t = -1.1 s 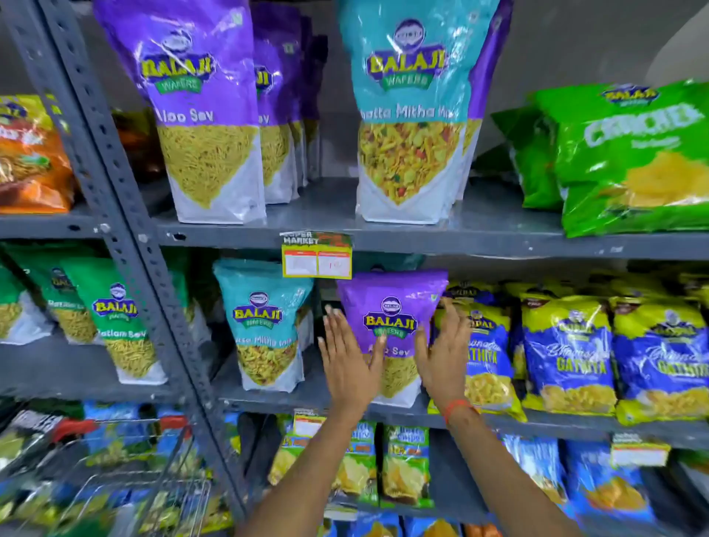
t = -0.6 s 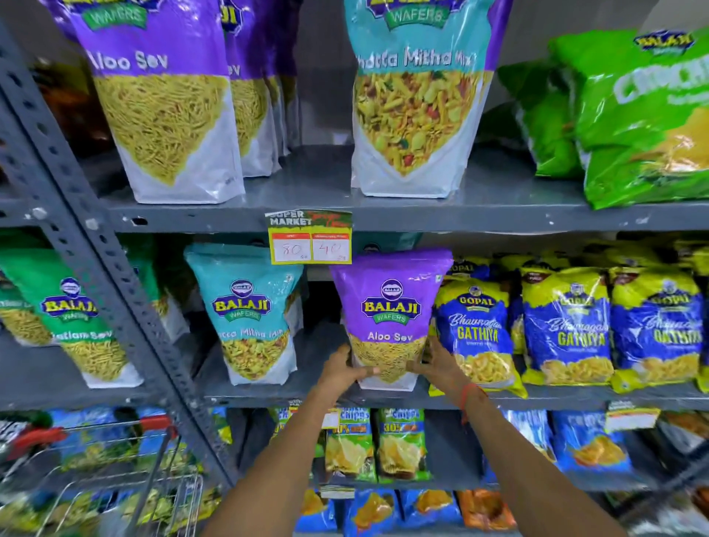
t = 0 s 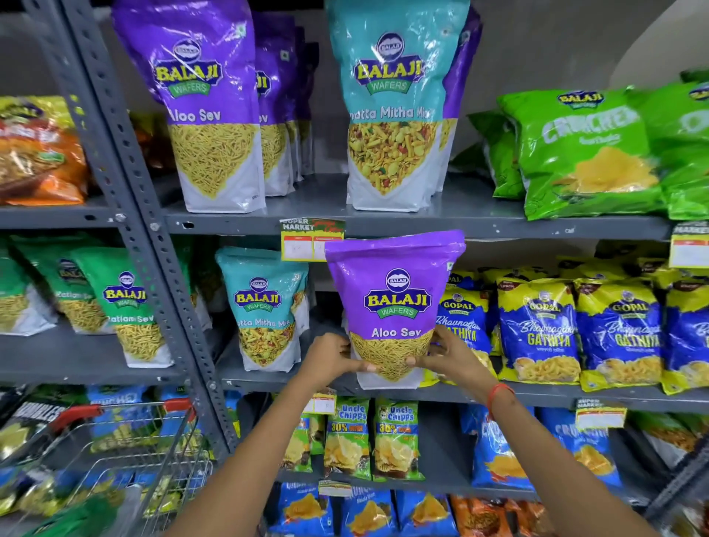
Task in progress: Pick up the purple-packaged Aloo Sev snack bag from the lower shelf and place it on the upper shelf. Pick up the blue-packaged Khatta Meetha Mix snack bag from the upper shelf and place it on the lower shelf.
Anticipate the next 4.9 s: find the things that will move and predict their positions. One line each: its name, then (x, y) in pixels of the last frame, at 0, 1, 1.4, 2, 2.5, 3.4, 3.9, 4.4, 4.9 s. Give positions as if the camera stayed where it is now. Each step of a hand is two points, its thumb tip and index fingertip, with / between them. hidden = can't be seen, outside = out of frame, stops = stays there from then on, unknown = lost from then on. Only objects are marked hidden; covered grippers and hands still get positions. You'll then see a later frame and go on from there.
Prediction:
purple Aloo Sev bag: (393, 310) (485, 112) (490, 115) stops
teal Khatta Mitha Mix bag: (394, 105) (394, 105) (394, 105) (394, 105) (366, 110) (347, 149) (358, 285) (372, 319) (374, 317)
left hand: (379, 370)/(358, 360) (471, 172)/(431, 191) (480, 168)/(444, 194) (387, 165)/(335, 143) (378, 163)/(346, 169) (338, 238)/(319, 223) (346, 348)/(339, 328) (362, 364)/(350, 346) (363, 364)/(348, 340)
right hand: (409, 364)/(415, 334) (508, 166)/(512, 131) (524, 160)/(546, 129) (403, 165)/(418, 138) (395, 162)/(406, 140) (362, 226)/(363, 201) (373, 343)/(377, 309) (380, 360)/(388, 331) (384, 359)/(392, 337)

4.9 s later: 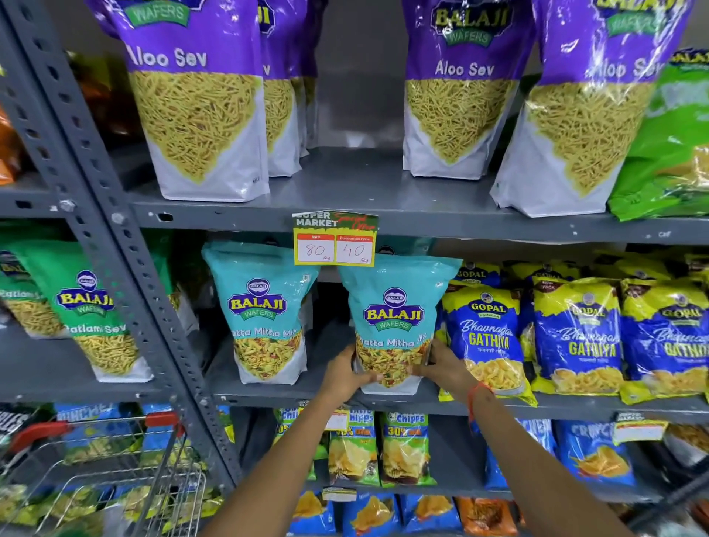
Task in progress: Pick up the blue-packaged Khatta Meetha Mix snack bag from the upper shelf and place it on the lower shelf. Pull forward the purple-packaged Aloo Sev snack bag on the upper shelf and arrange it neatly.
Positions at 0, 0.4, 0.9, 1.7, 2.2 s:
purple Aloo Sev bag: (587, 80) (587, 80) (592, 69) (497, 77) (476, 75)
teal Khatta Mitha Mix bag: (395, 322) (406, 333) stops
left hand: (384, 378)/(363, 348) (386, 324)/(360, 302) (516, 130)/(456, 96) (486, 158)/(446, 171) (453, 156)/(439, 175)
right hand: (408, 372)/(414, 343) (446, 296)/(445, 290) (591, 138)/(635, 93) (512, 166)/(537, 150) (495, 173)/(516, 153)

